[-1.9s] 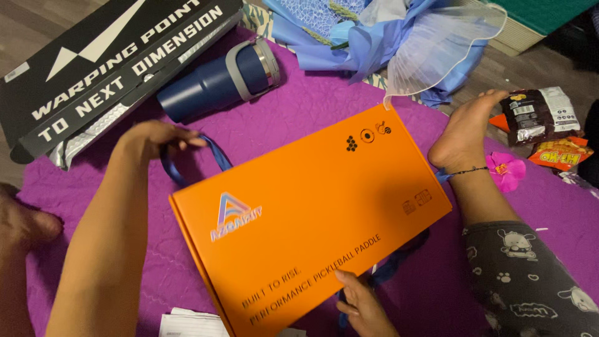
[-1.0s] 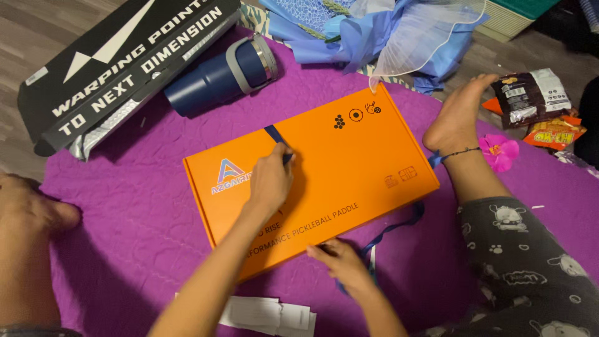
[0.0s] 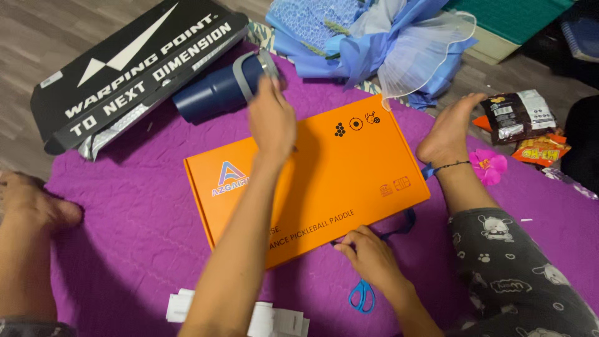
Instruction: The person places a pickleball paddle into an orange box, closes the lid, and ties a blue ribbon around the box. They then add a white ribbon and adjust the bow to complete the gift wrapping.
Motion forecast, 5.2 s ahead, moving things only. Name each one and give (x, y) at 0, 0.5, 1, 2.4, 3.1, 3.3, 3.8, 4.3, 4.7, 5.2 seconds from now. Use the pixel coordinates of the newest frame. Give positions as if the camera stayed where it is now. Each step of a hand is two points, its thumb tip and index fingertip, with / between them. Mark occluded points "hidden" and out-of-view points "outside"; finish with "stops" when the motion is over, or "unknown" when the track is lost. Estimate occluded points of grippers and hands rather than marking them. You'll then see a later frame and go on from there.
navy blue satin ribbon: (402, 226) (355, 241) (340, 177) (310, 190) (313, 187) (312, 178) (312, 178) (312, 186) (316, 187) (304, 191)
left hand: (275, 80)/(278, 82) (277, 29)/(284, 47) (365, 220)/(359, 204) (318, 180)/(308, 178) (309, 167)/(300, 163) (303, 171)/(299, 166) (309, 182)/(301, 176) (316, 179)/(307, 181) (308, 174)/(306, 166) (296, 179)/(290, 169)
right hand: (338, 246)/(347, 245) (377, 247)/(397, 258) (360, 178)/(345, 166) (330, 195)/(329, 182) (320, 175)/(325, 172) (303, 198)/(305, 196) (302, 194)/(312, 182) (317, 186)/(322, 193) (329, 183)/(334, 198) (319, 203)/(326, 220)

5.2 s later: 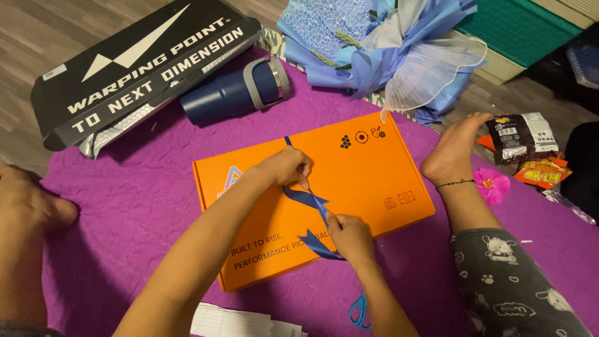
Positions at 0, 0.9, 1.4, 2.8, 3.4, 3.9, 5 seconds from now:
navy blue satin ribbon: (314, 200) (311, 196) (315, 193) (309, 185) (310, 185) (310, 188) (316, 196)
left hand: (305, 188)/(301, 177) (303, 185)/(303, 173) (304, 179)/(301, 171) (300, 171)/(296, 169) (297, 172)/(296, 168) (298, 177)/(295, 172) (305, 172)/(310, 173)
right hand: (328, 214)/(334, 231) (317, 205)/(326, 198) (323, 194)/(330, 196) (323, 207)/(325, 206) (324, 209)/(327, 214) (323, 211)/(328, 216) (328, 208)/(332, 212)

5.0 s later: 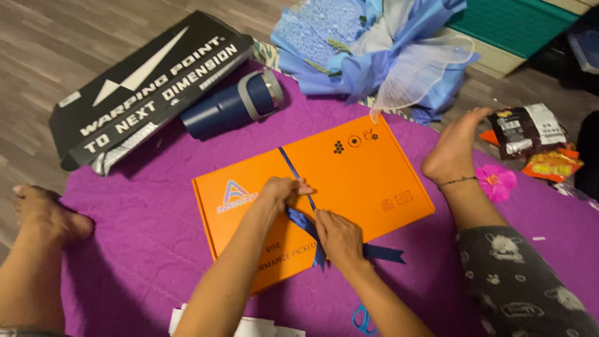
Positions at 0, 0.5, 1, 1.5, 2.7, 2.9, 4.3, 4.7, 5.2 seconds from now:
navy blue satin ribbon: (308, 206) (308, 202) (305, 193) (306, 190) (303, 208) (297, 207) (303, 184) stops
left hand: (299, 182)/(304, 183) (294, 195)/(296, 202) (299, 200)/(301, 194) (300, 200)/(298, 198) (296, 177)/(299, 184) (299, 177)/(306, 186) (300, 178)/(295, 181) (299, 180)/(299, 168) (302, 179)/(299, 187)
right hand: (317, 217)/(321, 220) (323, 203)/(328, 204) (307, 189)/(310, 182) (308, 183)/(306, 175) (315, 212)/(310, 209) (313, 215)/(306, 210) (305, 183)/(305, 186) (304, 183)/(310, 180) (305, 183)/(308, 180)

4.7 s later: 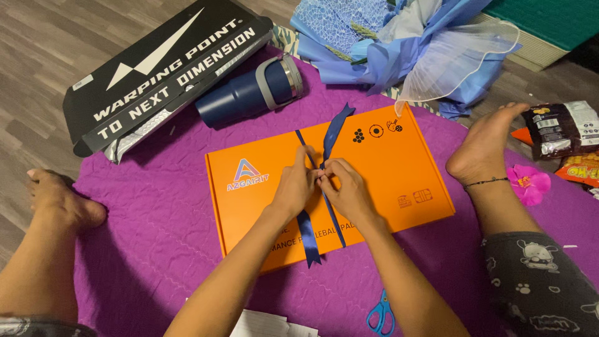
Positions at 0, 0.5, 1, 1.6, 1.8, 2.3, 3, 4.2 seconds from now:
left hand: (315, 173)/(315, 160) (318, 171)/(313, 179) (319, 168)/(317, 181) (318, 178)/(317, 179) (318, 175)/(318, 177) (307, 178)/(306, 178) (300, 203)/(300, 198) (329, 159)/(317, 161)
right hand: (321, 176)/(327, 173) (322, 177)/(325, 173) (322, 177)/(322, 174) (338, 177)/(338, 178) (342, 169)/(342, 174) (348, 177)/(359, 180) (353, 162)/(344, 156) (327, 170)/(329, 169)

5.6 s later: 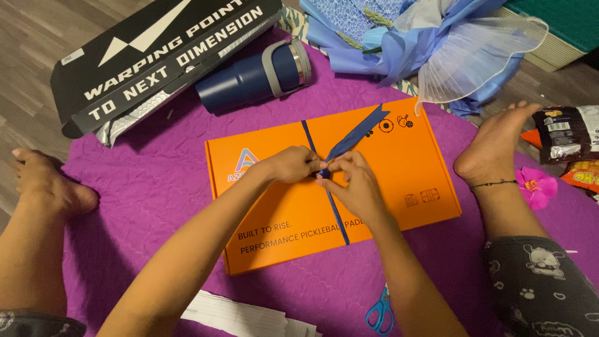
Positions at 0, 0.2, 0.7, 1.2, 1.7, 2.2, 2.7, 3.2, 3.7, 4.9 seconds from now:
left hand: (325, 166)/(318, 174) (325, 171)/(313, 172) (323, 170)/(321, 173) (326, 166)/(322, 176) (323, 169)/(324, 159) (308, 158)/(314, 149) (299, 154)/(301, 147) (314, 168)/(293, 158) (315, 195)/(289, 173) (292, 172)/(280, 158)
right hand: (320, 182)/(329, 171) (330, 180)/(333, 173) (331, 175)/(337, 167) (327, 179)/(335, 176) (334, 206)/(337, 202) (341, 191)/(342, 197) (356, 189)/(357, 187) (341, 194)/(348, 185) (336, 169)/(338, 166) (364, 132)/(376, 119)

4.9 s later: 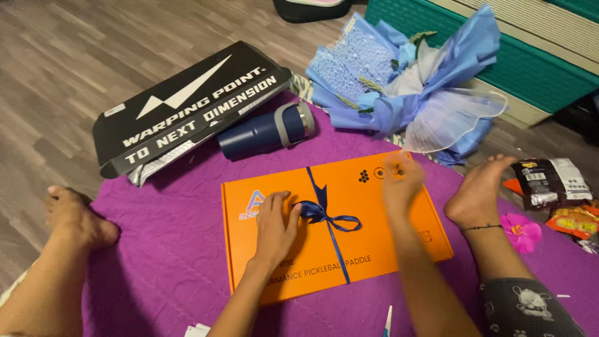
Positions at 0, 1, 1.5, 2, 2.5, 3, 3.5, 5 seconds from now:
sheer white ribbon: hidden hidden outside outside outside (483, 277) (382, 264) (330, 250)
left hand: (299, 208)/(288, 194) (349, 278)/(344, 224) (393, 283)/(398, 243) (459, 284)/(456, 247) (475, 286)/(470, 254) (478, 281)/(464, 232) (361, 241)/(358, 235) (261, 217)/(255, 211)
right hand: (365, 171)/(375, 160) (424, 222)/(432, 227) (535, 285)/(542, 276) outside outside (470, 254)/(465, 235) (375, 238)/(376, 226) (377, 261)/(386, 226)

